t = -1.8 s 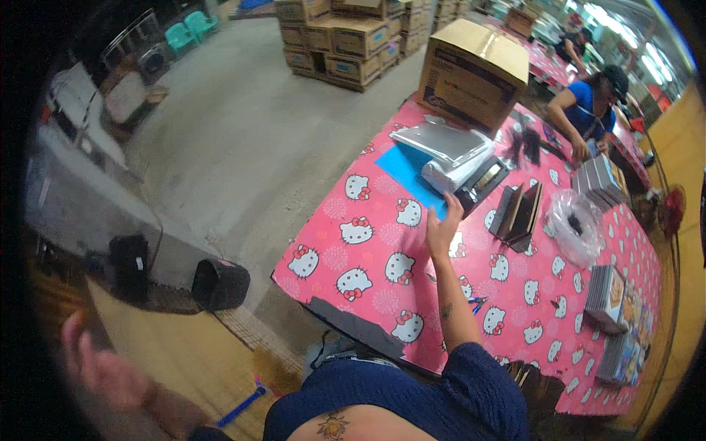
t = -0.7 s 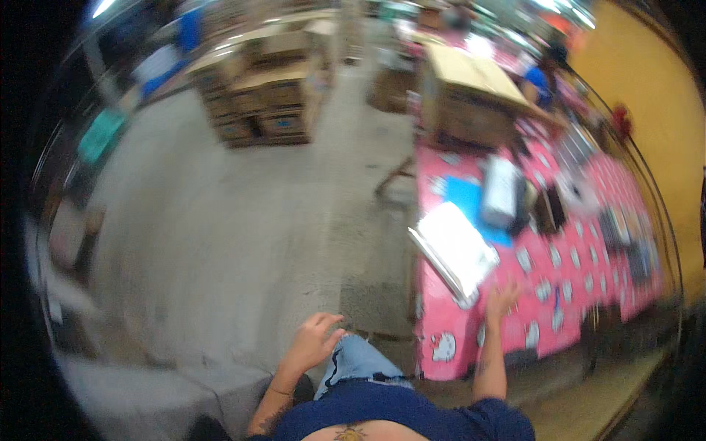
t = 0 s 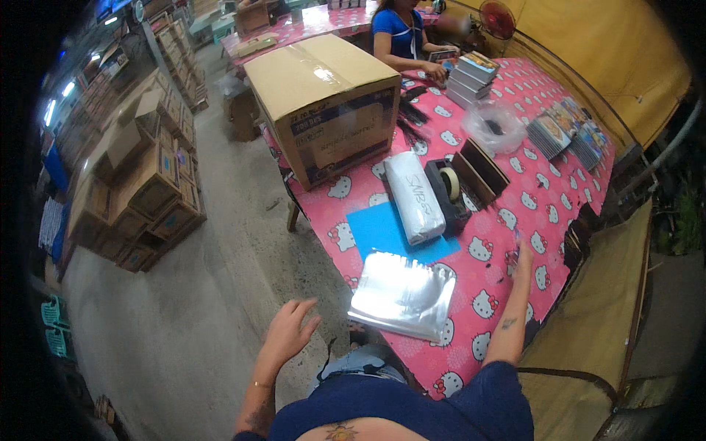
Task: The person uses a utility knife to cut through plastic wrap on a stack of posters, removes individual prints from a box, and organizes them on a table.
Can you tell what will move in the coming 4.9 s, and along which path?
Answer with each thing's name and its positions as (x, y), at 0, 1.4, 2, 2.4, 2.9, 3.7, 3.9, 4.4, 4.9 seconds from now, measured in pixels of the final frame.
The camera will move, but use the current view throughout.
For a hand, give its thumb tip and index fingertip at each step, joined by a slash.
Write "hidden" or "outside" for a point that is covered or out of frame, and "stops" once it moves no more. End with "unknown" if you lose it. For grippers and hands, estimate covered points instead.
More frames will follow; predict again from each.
large cardboard box: (328, 108) (305, 94) (306, 99) (305, 119) (304, 112) (313, 99) (307, 100) stops
blue-handled cutter: (514, 256) (240, 71) (241, 52) (276, 53) (247, 61) (320, 93) (322, 88) (327, 76) (327, 81)
left hand: (319, 322)/(314, 302) (252, 72)/(252, 74) (244, 60)/(245, 60) (277, 55)/(283, 59) (249, 63)/(257, 66) (321, 116)/(328, 101) (344, 120)/(347, 103) (328, 104)/(332, 92) (322, 89)/(333, 84)
right hand: (513, 243)/(514, 243) (413, 92)/(410, 95) (349, 48)/(353, 40) (308, 50)/(303, 52) (296, 47)/(307, 52) (388, 83)/(398, 86) (393, 77)/(395, 84) (396, 55)/(396, 60) (388, 56)/(384, 58)

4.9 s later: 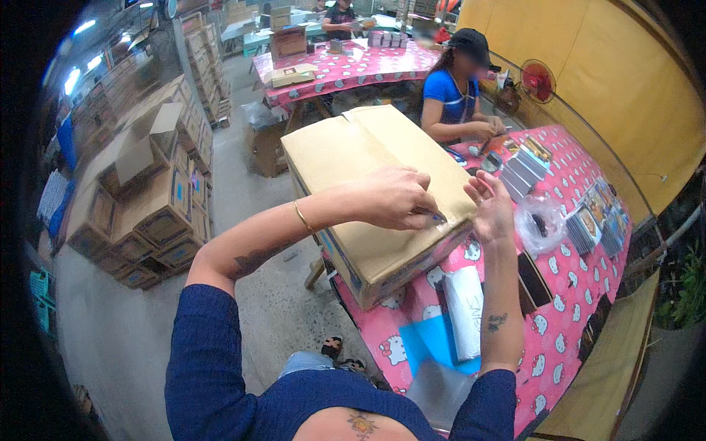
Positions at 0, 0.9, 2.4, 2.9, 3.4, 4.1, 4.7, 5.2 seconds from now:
blue-handled cutter: (434, 216) (439, 204) (427, 209) (288, 209) (309, 234) (287, 231) (293, 98) (288, 107)
left hand: (419, 215)/(430, 207) (432, 206)/(438, 203) (412, 213)/(424, 196) (280, 224)/(287, 211) (310, 248)/(312, 238) (295, 236)/(290, 227) (278, 106)/(284, 94) (296, 152)/(302, 151)
right hand: (492, 177)/(484, 175) (488, 220)/(483, 209) (473, 179)/(474, 162) (476, 169)/(493, 150) (479, 175)/(473, 189) (483, 180)/(475, 188) (458, 178)/(457, 180) (466, 261)/(463, 263)

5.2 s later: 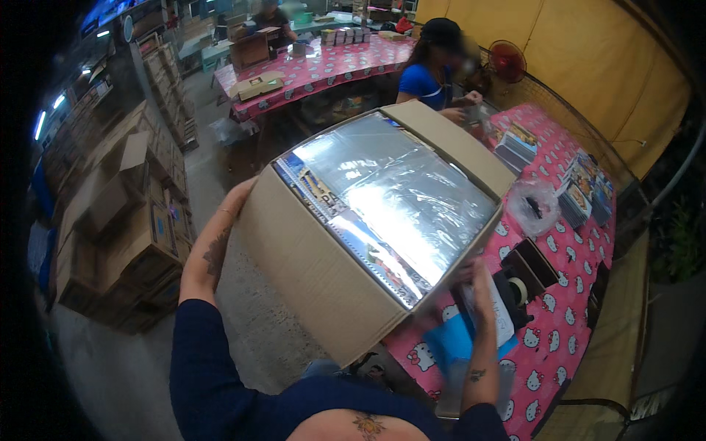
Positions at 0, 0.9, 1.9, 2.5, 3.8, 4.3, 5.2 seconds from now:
blue-handled cutter: (262, 130) (256, 157) hidden (472, 231) (487, 389) (437, 372) (321, 259)
loose clear plastic sheets: (397, 193) (492, 135) (615, 347) (537, 383) (497, 415) (470, 390) (466, 387)
left hand: (270, 175)/(276, 172) (280, 169)/(274, 151) (380, 103)/(380, 94) (457, 236)/(472, 216) (489, 401)/(491, 387) (445, 377)/(435, 360) (337, 272)/(328, 254)
right hand: (476, 261)/(471, 262) (537, 76)/(526, 65) (617, 371)/(620, 361) (558, 403)/(565, 397) (539, 408)/(546, 402) (506, 357)/(523, 342) (367, 163)/(371, 152)

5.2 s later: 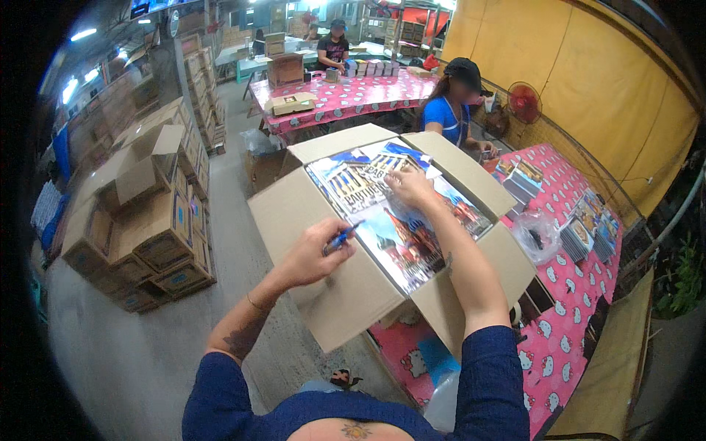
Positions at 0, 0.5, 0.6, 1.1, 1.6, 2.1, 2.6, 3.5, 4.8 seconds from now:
blue-handled cutter: (342, 237) (328, 248) (330, 246) (337, 226) (339, 221) (337, 219) (360, 170) (350, 175) (350, 175)
stack of cathedral-print notebooks: (458, 212) (458, 212) (458, 212) (451, 216) (455, 212) (455, 214) (505, 178) (581, 221) (562, 300)
left hand: (353, 250)/(348, 236) (336, 256)/(337, 239) (338, 253)/(340, 238) (344, 239)/(354, 231) (344, 230)/(354, 225) (340, 225)/(350, 222) (367, 180)/(358, 166) (596, 228)/(574, 210) (406, 264)/(404, 249)
right hand: (389, 179)/(394, 172) (416, 178)/(411, 167) (426, 173)/(426, 167) (449, 199)/(463, 218) (448, 198)/(461, 206) (451, 197)/(457, 208) (505, 162)/(507, 165) (620, 279)/(614, 272) (581, 256)/(579, 251)

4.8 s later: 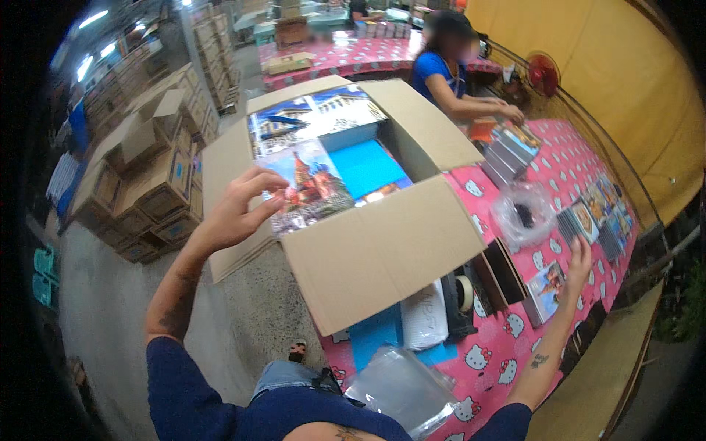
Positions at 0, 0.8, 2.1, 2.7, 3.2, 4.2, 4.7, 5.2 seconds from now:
blue-handled cutter: (282, 122) (282, 122) (282, 122) (282, 122) (282, 122) (292, 116) (370, 349) (392, 323)
stack of cathedral-print notebooks: (306, 184) (308, 182) (403, 177) (598, 268) (561, 288) stops
white-wrapped package of black coils: (425, 316) (425, 316) (425, 316) (425, 316) (425, 316) (399, 316) (402, 311) (396, 318)
left hand: (282, 199)/(288, 184) (291, 133)/(292, 129) (418, 213)/(385, 119) (508, 285)/(522, 243) (393, 333)/(406, 315) (291, 126)/(297, 105) (371, 354)/(387, 339) (404, 296)/(405, 288)
right hand: (577, 247)/(577, 241) (323, 155)/(353, 182) (489, 234)/(594, 133) (612, 287)/(598, 272) (565, 282)/(555, 288) (405, 315)/(428, 297) (390, 326)/(422, 317) (383, 322)/(414, 315)

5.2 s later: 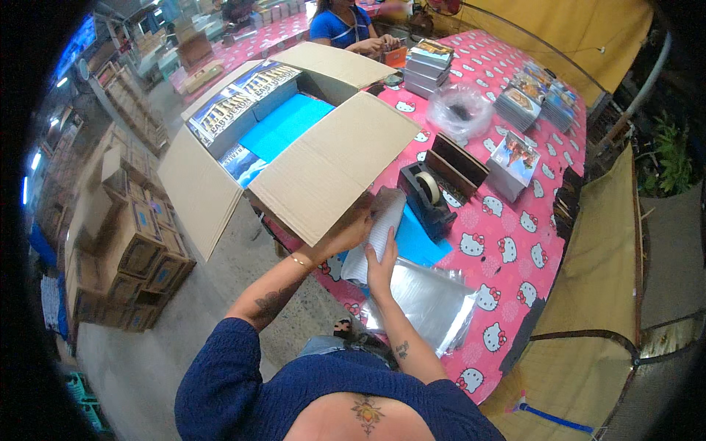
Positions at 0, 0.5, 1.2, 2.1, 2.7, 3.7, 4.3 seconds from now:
blue-handled cutter: (371, 233) (376, 209) hidden hidden hidden hidden hidden
white-wrapped package of black coils: (374, 235) (373, 240) (389, 244) (386, 247) (389, 245) (385, 241) (383, 237)
left hand: (370, 210)/(368, 204) (374, 222)/(372, 212) (398, 220)/(387, 204) (375, 218)/(371, 214) (382, 201)/(378, 197) (382, 254)/(386, 227) (386, 264)/(367, 234)
right hand: (366, 246)/(391, 229) (371, 252)/(396, 234) (391, 255)/(392, 251) (415, 229)/(421, 233) (425, 216)/(421, 229) (392, 270)/(401, 261) (380, 280)/(394, 270)

